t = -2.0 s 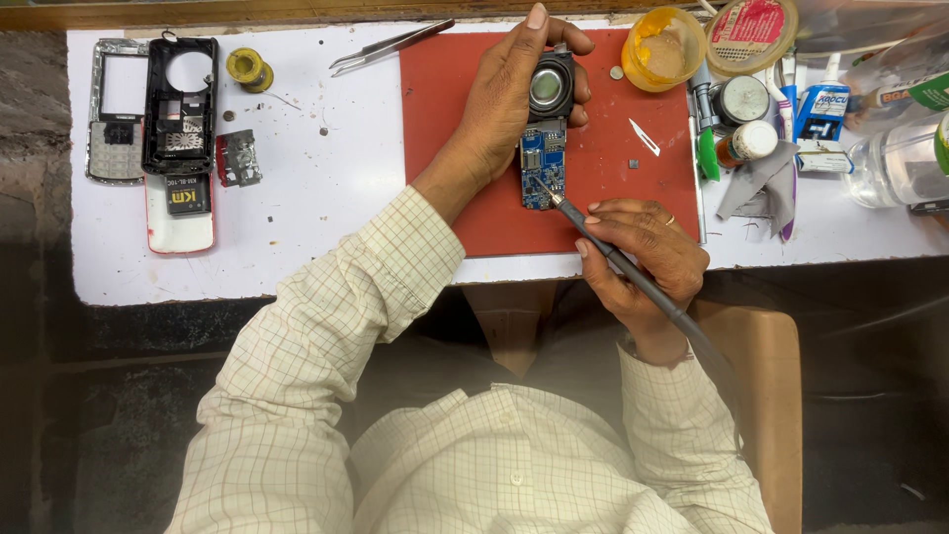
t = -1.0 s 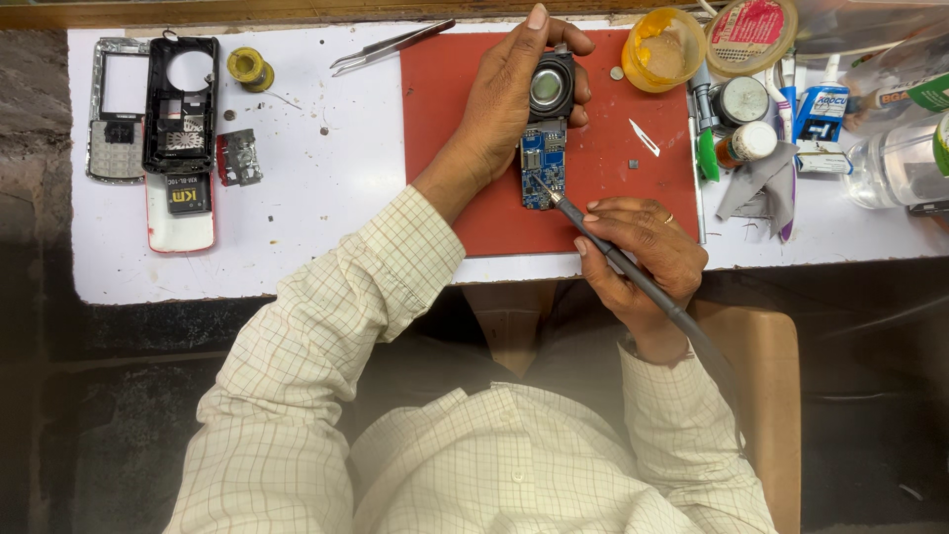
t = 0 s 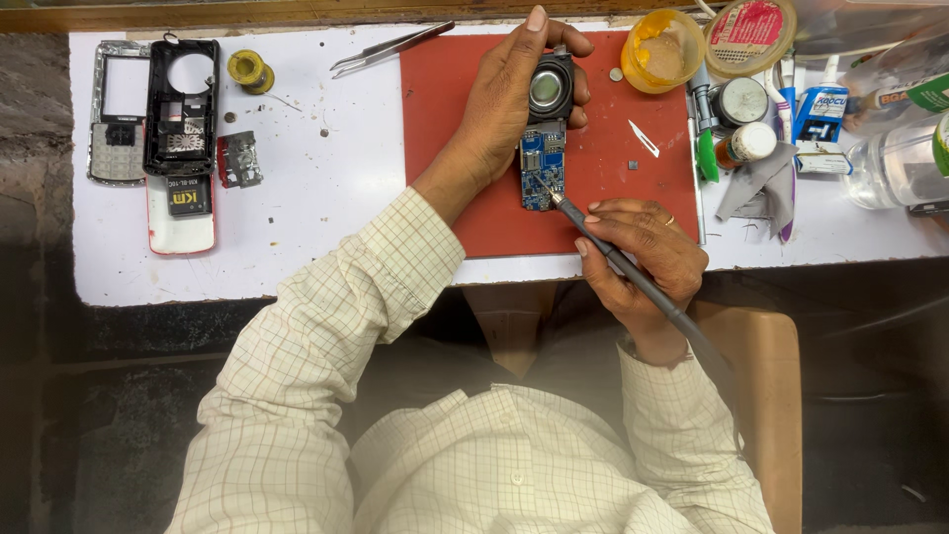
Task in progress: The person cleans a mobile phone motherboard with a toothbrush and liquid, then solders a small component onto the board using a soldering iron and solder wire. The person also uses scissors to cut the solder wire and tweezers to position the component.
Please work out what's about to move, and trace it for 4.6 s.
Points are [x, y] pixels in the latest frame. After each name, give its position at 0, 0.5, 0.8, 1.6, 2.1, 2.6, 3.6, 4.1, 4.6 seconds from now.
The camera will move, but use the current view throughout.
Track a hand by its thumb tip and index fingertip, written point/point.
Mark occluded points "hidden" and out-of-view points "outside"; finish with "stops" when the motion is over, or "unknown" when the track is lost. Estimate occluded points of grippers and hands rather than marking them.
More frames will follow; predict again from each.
blue phone motherboard with speaker: [546, 132] [545, 132] [545, 129] [531, 140] [503, 107] [503, 107] [504, 154] stops
dark grey soldering iron: [624, 266] [624, 265] [677, 232] [666, 146] [655, 169] [636, 184] stops
blue and white toothbrush: [789, 102] [789, 102] [789, 102] [789, 102] [789, 102] [789, 102] [789, 102] [811, 105] [818, 127]
left hand: [532, 15]/[580, 53] [533, 14]/[582, 51] [531, 9]/[581, 48] [575, 51]/[550, 54] [605, 171]/[640, 142] [583, 96]/[584, 65] [501, 141]/[476, 75] [502, 139]/[476, 70] [505, 136]/[480, 66]
right hand: [580, 235]/[592, 221] [580, 235]/[593, 222] [653, 222]/[675, 207] [723, 176]/[682, 154] [718, 190]/[631, 178] [664, 303]/[666, 283] [844, 94]/[856, 72] [795, 51]/[813, 38] [804, 27]/[816, 13]

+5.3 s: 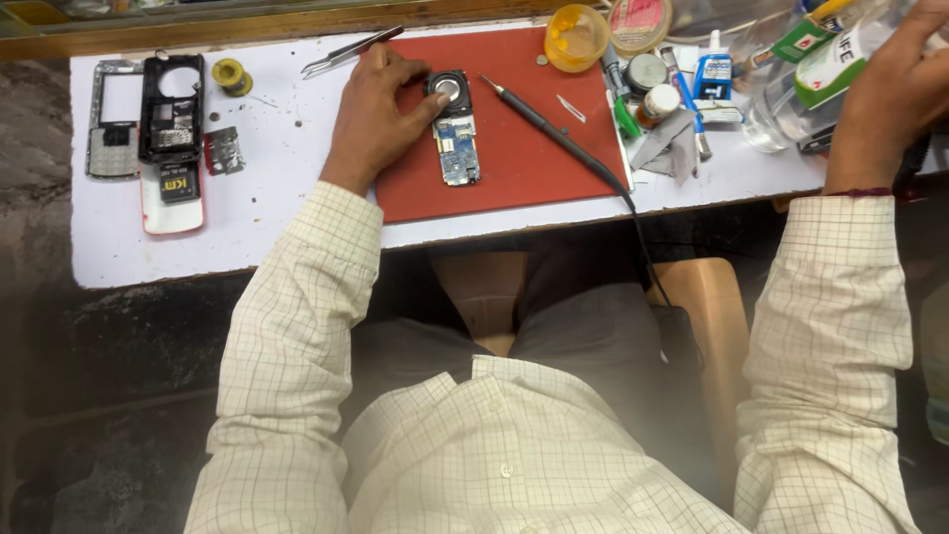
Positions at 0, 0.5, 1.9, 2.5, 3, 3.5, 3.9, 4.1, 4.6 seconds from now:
clear plastic bottle with green and white label: [830, 74] hidden [530, 279] [535, 283] [766, 224] [815, 137] [834, 104] stops
left hand: [444, 98]/[424, 73] [405, 63]/[410, 59] [572, 290]/[557, 249] [580, 296]/[558, 244] [591, 311]/[572, 252] [449, 217]/[434, 208] stops

